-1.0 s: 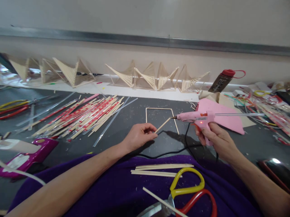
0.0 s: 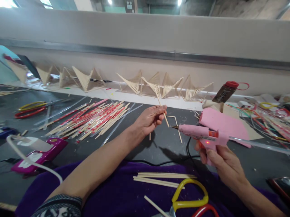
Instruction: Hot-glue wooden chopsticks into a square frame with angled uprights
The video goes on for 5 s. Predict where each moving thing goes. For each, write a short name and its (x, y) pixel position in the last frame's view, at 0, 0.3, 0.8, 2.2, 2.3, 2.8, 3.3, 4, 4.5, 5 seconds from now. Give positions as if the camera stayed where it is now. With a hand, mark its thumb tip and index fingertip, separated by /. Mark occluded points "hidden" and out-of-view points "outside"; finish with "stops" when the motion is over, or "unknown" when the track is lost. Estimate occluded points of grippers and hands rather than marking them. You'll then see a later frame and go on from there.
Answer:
pink hot glue gun: (208, 136) (208, 136) (206, 137) (205, 135) (205, 134) (209, 123) (218, 117) (222, 122) (219, 124) (221, 126)
single wooden chopstick: (163, 112) (163, 112) (163, 113) (162, 113) (162, 113) (162, 112) (163, 114) (168, 117) (173, 117) (170, 125)
left hand: (168, 107)/(165, 112) (168, 108)/(166, 114) (168, 110)/(166, 115) (166, 111)/(166, 116) (166, 111)/(166, 116) (165, 110)/(166, 114) (165, 112)/(166, 115) (174, 121)/(169, 121) (175, 126)/(169, 125) (170, 132)/(167, 130)
right hand: (207, 151)/(198, 149) (205, 152)/(203, 159) (204, 153)/(204, 162) (205, 150)/(204, 159) (205, 150)/(204, 159) (212, 131)/(202, 132) (220, 133)/(215, 123) (226, 126)/(227, 129) (224, 127)/(228, 124) (186, 129)/(185, 129)

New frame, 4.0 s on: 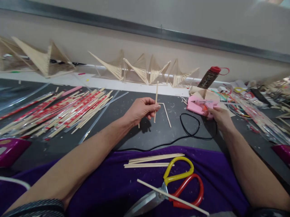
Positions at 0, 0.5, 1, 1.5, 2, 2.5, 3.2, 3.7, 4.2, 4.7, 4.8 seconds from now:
single wooden chopstick: (156, 104) (160, 103) (158, 111) (157, 123) (156, 125) stops
glued chopstick frame: (159, 104) (159, 104) (159, 104) (159, 104) (159, 104) (155, 103) (153, 103) stops
left hand: (162, 107)/(157, 107) (163, 112)/(157, 112) (158, 118)/(155, 117) (153, 125)/(153, 124) (151, 127)/(149, 126) (151, 127)/(150, 127) stops
right hand: (207, 109)/(208, 112) (206, 110)/(209, 108) (174, 115)/(172, 115) (174, 119)/(172, 120) (174, 121)/(172, 122) (174, 125)/(171, 124) (173, 127)/(171, 124) stops

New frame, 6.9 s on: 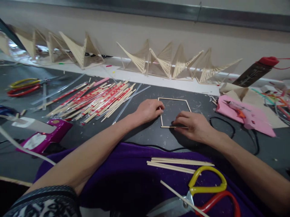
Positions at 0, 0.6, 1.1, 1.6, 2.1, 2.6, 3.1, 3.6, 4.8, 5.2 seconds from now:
single wooden chopstick: (178, 127) (171, 127) (171, 127) (173, 126) (172, 126) (170, 126) (170, 126) (170, 126) (179, 126) (179, 125)
left hand: (161, 111)/(163, 110) (161, 116)/(164, 119) (161, 117)/(162, 120) (160, 117)/(161, 120) (161, 117)/(162, 121) (161, 117)/(162, 121) (161, 117)/(163, 121) (161, 120)/(166, 120) (161, 108)/(162, 105) (163, 113)/(163, 111)
right hand: (176, 128)/(174, 126) (175, 127)/(172, 128) (175, 127)/(174, 128) (177, 126)/(176, 126) (176, 126)/(174, 127) (176, 126)/(172, 127) (176, 126)/(172, 127) (176, 126)/(172, 127) (207, 126)/(203, 123) (201, 128)/(197, 126)

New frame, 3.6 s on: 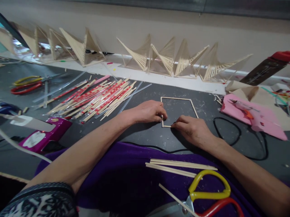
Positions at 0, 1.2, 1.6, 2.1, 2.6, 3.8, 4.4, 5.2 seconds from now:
single wooden chopstick: (171, 127) (181, 126) stops
left hand: (162, 120)/(166, 120) (162, 107)/(164, 105) (163, 113)/(164, 111) (163, 116)/(165, 116) (163, 116)/(164, 116) (166, 117)/(165, 114) (161, 120)/(163, 118) (161, 126)/(163, 127)
right hand: (178, 127)/(173, 128) (211, 127)/(206, 124) (204, 129)/(199, 127) (203, 129)/(198, 130) (201, 127)/(198, 130) (206, 126)/(198, 122) (205, 128)/(199, 126) (203, 129)/(199, 129)

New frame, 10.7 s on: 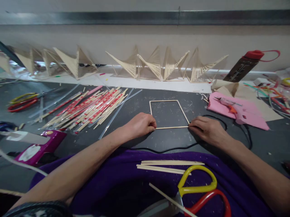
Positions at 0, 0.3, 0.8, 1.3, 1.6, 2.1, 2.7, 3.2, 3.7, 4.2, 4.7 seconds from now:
left hand: (152, 128)/(155, 131) (153, 127)/(155, 129) (152, 114)/(154, 113) (151, 108)/(152, 103) (151, 109)/(153, 104) (151, 109)/(153, 104) (151, 109)/(154, 105) (150, 109)/(154, 104) (145, 104)/(149, 97) (147, 106)/(152, 99) (148, 105)/(152, 99)
right hand: (192, 128)/(190, 130) (193, 127)/(190, 128) (194, 121)/(188, 117) (178, 104)/(176, 102) (178, 104)/(177, 105) (178, 104)/(176, 104) (178, 103)/(176, 103) (178, 103)/(176, 103) (182, 100)/(179, 95) (181, 103)/(177, 101) (181, 103)/(178, 103)

